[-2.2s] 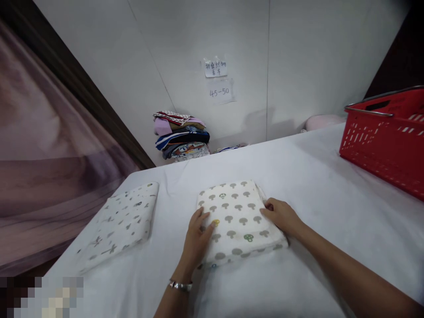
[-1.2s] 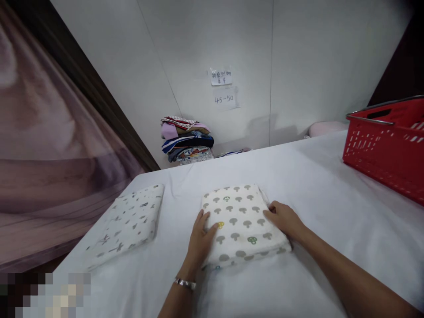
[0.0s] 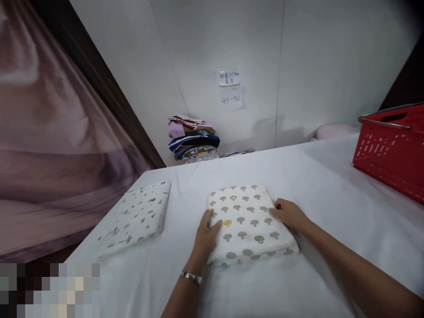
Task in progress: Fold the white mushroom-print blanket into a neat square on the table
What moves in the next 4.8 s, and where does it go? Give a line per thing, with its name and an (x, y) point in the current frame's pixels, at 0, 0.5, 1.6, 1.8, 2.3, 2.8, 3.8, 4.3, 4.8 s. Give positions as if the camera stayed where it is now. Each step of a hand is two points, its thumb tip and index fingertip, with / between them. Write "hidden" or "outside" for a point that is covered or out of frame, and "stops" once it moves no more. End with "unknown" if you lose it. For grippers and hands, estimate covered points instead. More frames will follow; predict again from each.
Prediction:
left hand: (219, 221)/(213, 211) (217, 220)/(211, 211) (219, 224)/(212, 213) (219, 224)/(212, 213) (220, 224)/(212, 213) (221, 224)/(213, 213) (214, 262)/(215, 239) (216, 256)/(218, 232) (233, 220)/(223, 207)
right hand: (272, 209)/(276, 212) (271, 206)/(275, 209) (250, 202)/(253, 189) (249, 202)/(253, 189) (242, 207)/(245, 193) (246, 224)/(248, 204) (282, 256)/(267, 238) (283, 258)/(271, 241) (284, 263)/(270, 240)

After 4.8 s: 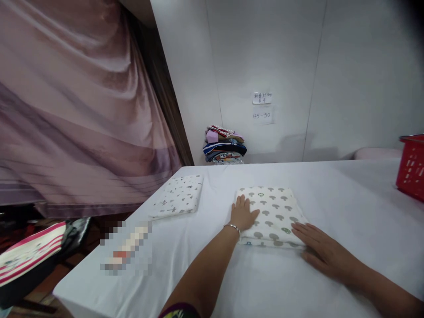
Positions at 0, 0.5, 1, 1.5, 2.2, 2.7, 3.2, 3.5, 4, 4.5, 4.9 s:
white mushroom-print blanket: (270, 216) (270, 216) (270, 216) (270, 216) (275, 215) (277, 216) (279, 221) (279, 216) (283, 222) (281, 223) (279, 221)
left hand: (258, 210)/(248, 200) (257, 210)/(249, 199) (260, 202)/(251, 194) (254, 196)/(247, 190) (253, 188)/(247, 186) (251, 212)/(240, 202) (249, 198)/(248, 190) (288, 256)/(278, 223) (254, 249)/(266, 236) (255, 250)/(260, 239) (263, 250)/(266, 242)
right hand: (305, 254)/(292, 231) (263, 200)/(268, 189) (269, 201)/(277, 191) (274, 197)/(278, 191) (296, 202)/(308, 194) (294, 199)/(293, 190) (309, 221)/(313, 228) (303, 210)/(301, 213) (311, 239)/(305, 227) (324, 256)/(315, 239) (316, 263)/(306, 254)

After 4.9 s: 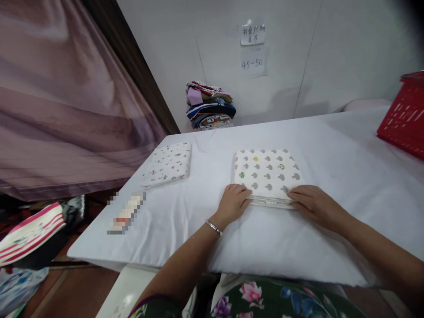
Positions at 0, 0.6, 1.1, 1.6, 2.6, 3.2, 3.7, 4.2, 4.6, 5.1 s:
left hand: (251, 200)/(253, 194) (254, 197)/(256, 195) (254, 196)/(257, 196) (257, 198)/(259, 197) (258, 199)/(263, 198) (256, 198)/(262, 198) (252, 197)/(260, 197) (254, 199)/(261, 200) (260, 201)/(262, 200) (260, 200)/(261, 200)

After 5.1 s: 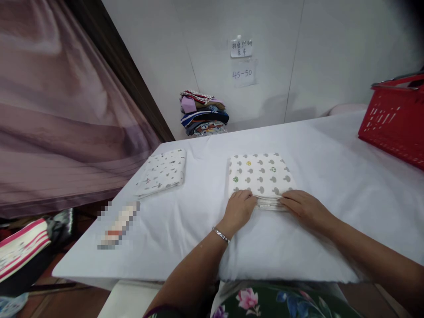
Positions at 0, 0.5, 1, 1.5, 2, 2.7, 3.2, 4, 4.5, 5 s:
left hand: (255, 203)/(256, 203) (252, 202)/(255, 204) (249, 205)/(257, 204) (253, 203)/(256, 205) (249, 204)/(256, 205) (256, 206)/(257, 203) (255, 206)/(257, 207) (256, 208)/(261, 204) (249, 202)/(247, 206) (246, 187)/(242, 187)
right hand: (288, 204)/(279, 202) (290, 204)/(280, 201) (291, 207)/(280, 203) (291, 206)/(281, 203) (291, 205)/(280, 203) (288, 205)/(280, 204) (290, 206)/(282, 204) (286, 207)/(274, 203) (273, 219)/(260, 206) (269, 195)/(266, 181)

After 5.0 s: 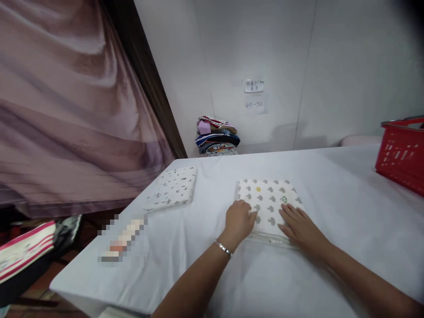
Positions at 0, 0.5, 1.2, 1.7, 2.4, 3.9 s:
white mushroom-print blanket: (271, 209) (271, 209) (271, 209) (272, 211) (263, 199) (266, 197)
left hand: (256, 213)/(252, 213) (258, 216)/(253, 203) unknown
right hand: (280, 225)/(277, 209) (279, 211)/(277, 195) (247, 191)/(245, 182) (257, 186)/(255, 179) (285, 192)/(287, 193) (305, 209)/(299, 196)

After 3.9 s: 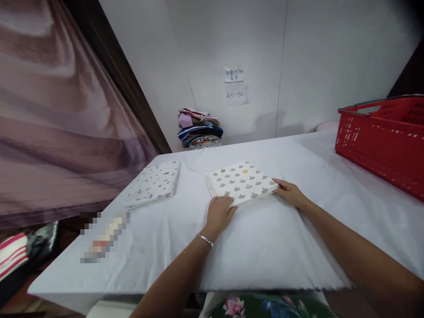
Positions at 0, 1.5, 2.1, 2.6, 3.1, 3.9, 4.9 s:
left hand: (235, 206)/(235, 201) (244, 199)/(242, 199) (244, 199)/(242, 200) (243, 209)/(243, 197) (223, 208)/(225, 202) (216, 191)/(215, 197) (211, 189)/(211, 192)
right hand: (275, 190)/(271, 179) (275, 186)/(272, 182) (274, 185)/(272, 182) (276, 188)/(273, 182) (263, 200)/(258, 189) (221, 202)/(215, 197) (220, 204)/(214, 199)

